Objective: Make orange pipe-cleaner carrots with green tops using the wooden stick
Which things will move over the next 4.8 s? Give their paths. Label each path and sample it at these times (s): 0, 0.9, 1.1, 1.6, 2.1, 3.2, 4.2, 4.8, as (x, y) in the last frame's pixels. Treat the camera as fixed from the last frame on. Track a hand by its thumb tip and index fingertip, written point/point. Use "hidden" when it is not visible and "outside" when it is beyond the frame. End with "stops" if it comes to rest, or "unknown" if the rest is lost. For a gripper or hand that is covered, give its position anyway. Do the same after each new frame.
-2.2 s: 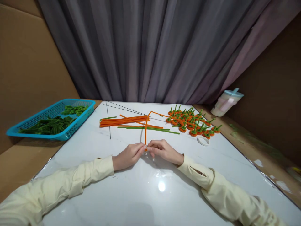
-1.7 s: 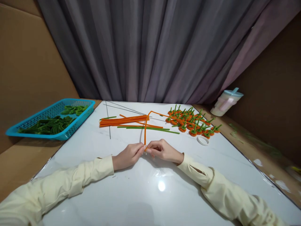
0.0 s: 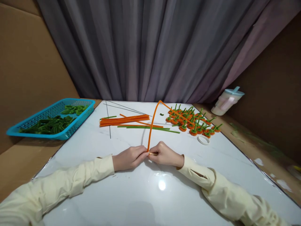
long bent orange pipe cleaner: (159, 102) (159, 103) (159, 103) (164, 100) (158, 104) (179, 101) (163, 100) (173, 111)
left hand: (146, 154)/(145, 158) (147, 153)/(147, 157) (147, 154)/(147, 157) (147, 154)/(146, 157) (147, 154)/(147, 157) (147, 156)/(147, 157) (146, 156)/(146, 157) (146, 161)/(145, 160)
right hand: (151, 156)/(159, 158) (149, 155)/(155, 159) (149, 155)/(155, 159) (149, 155)/(153, 160) (144, 159)/(148, 158) (146, 160)/(139, 146) (159, 150)/(155, 147) (154, 153)/(151, 157)

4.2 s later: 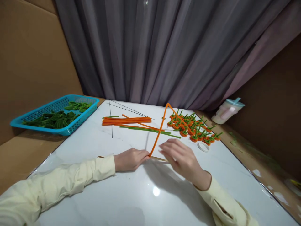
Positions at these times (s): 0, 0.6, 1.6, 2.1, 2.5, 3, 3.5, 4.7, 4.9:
long bent orange pipe cleaner: (168, 105) (178, 116) (209, 185) (228, 181) (226, 169) (209, 159) (199, 157) (198, 159) (193, 158)
wooden stick: (159, 159) (158, 161) (156, 156) (159, 157) (162, 158) (176, 176) (173, 177) (176, 180) (174, 184)
left hand: (148, 158)/(147, 159) (147, 163)/(147, 162) (152, 145)/(149, 160) (152, 148)/(146, 159) (153, 153)/(147, 161) (153, 169)/(150, 173) (141, 162)/(151, 168) (148, 163)/(153, 168) (145, 167)/(155, 172)
right hand: (162, 153)/(158, 150) (156, 157)/(153, 160) (164, 156)/(157, 157) (157, 157)/(155, 154) (163, 149)/(157, 157) (157, 164)/(158, 170) (154, 162)/(154, 170) (158, 158)/(156, 167) (154, 166)/(155, 174)

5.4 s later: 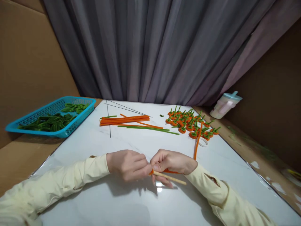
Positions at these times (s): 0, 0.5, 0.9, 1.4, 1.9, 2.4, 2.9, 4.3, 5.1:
long bent orange pipe cleaner: (195, 157) (195, 162) (194, 160) (194, 153) (195, 145) (194, 143) (192, 140) (190, 139) (183, 120)
wooden stick: (168, 178) (155, 145) (155, 146) (156, 146) (162, 149) (150, 139) (153, 141) hidden hidden
left hand: (146, 173)/(149, 172) (149, 139)/(145, 154) (149, 142)/(144, 152) (147, 142)/(143, 151) (144, 142)/(144, 147) (146, 131)/(140, 145) (147, 135)/(137, 144) (145, 127)/(141, 137) (144, 132)/(137, 142)
right hand: (153, 169)/(154, 180) (158, 144)/(154, 150) (161, 148)/(150, 147) (152, 141)/(152, 149) (149, 143)/(149, 150) (146, 138)/(151, 143) (158, 137)/(152, 141) (156, 133)/(148, 135) (147, 135)/(147, 134)

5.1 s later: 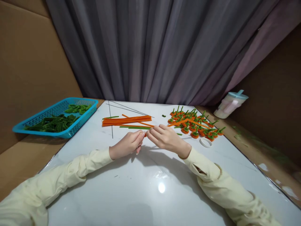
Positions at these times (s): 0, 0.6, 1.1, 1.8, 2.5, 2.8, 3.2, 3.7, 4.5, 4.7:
long bent orange pipe cleaner: (185, 121) (184, 128) (193, 132) (187, 120) (192, 133) (190, 135) (194, 139) (191, 142) stops
wooden stick: hidden (157, 142) (166, 150) (166, 148) (167, 146) (159, 145) (153, 141) (151, 139) (150, 138) (150, 136)
left hand: (145, 133)/(139, 142) (146, 138)/(140, 148) (148, 144)/(143, 152) (149, 140)/(141, 150) (146, 144)/(146, 152) (145, 145)/(142, 152) (146, 138)/(141, 147) (147, 136)/(141, 145) (145, 133)/(141, 144) (146, 129)/(140, 144)
right hand: (149, 136)/(149, 135) (152, 137)/(148, 141) (152, 143)/(152, 147) (155, 140)/(155, 146) (152, 141)/(153, 146) (149, 142)/(154, 146) (148, 138)/(153, 140) (148, 137)/(152, 139) (153, 137)/(152, 139) (158, 138)/(153, 138)

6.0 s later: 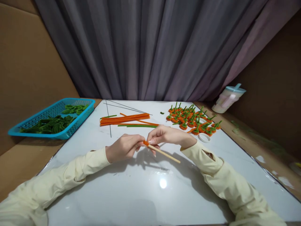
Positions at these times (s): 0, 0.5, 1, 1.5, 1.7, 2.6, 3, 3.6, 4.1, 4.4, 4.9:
long bent orange pipe cleaner: (190, 132) (188, 132) (189, 133) (183, 136) (176, 138) (183, 130) (187, 138) (184, 139) (190, 137) (187, 138) (185, 141)
wooden stick: (163, 153) (164, 144) (168, 143) (156, 118) (151, 115) (157, 142) (152, 139) (150, 139) (160, 143) (158, 128) (151, 133)
left hand: (141, 143)/(143, 147) (150, 139)/(148, 145) (146, 139)/(146, 135) (139, 127)/(140, 127) (139, 125)/(138, 127) (146, 139)/(144, 146) (146, 136)/(144, 143) (142, 138)/(142, 142) (145, 138)/(143, 142) (143, 132)/(144, 133) (141, 131)/(141, 134)
right hand: (149, 144)/(149, 149) (149, 141)/(152, 147) (148, 140)/(151, 146) (142, 133)/(144, 139) (144, 140)/(148, 144) (157, 131)/(153, 131) (154, 131)/(153, 130) (150, 131)/(152, 135) (151, 133)/(156, 139) (147, 134)/(152, 141) (142, 141)/(147, 150)

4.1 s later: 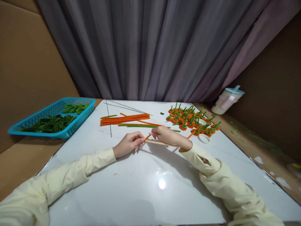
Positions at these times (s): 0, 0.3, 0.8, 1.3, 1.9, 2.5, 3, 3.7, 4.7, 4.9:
long bent orange pipe cleaner: (190, 137) (187, 138) (185, 142) (185, 141) (185, 139) (180, 138) (179, 139) (177, 140) (173, 137) (173, 138)
wooden stick: (160, 143) (158, 129) (151, 133) (147, 135) (148, 162) (162, 140) (162, 136) (154, 128) (144, 134) (144, 135)
left hand: (145, 138)/(143, 142) (143, 131)/(145, 133) (141, 131)/(141, 134) (138, 136)/(139, 139) (139, 146)/(134, 152) (146, 137)/(141, 140) (146, 134)/(145, 137) (142, 130)/(140, 134) stops
right hand: (151, 133)/(156, 139) (147, 134)/(152, 141) (142, 141)/(147, 150) (144, 143)/(149, 151) (146, 149)/(154, 155) (145, 136)/(151, 142) (146, 137)/(150, 143) (141, 137)/(141, 142) (149, 138)/(145, 138) (150, 139)/(145, 140)

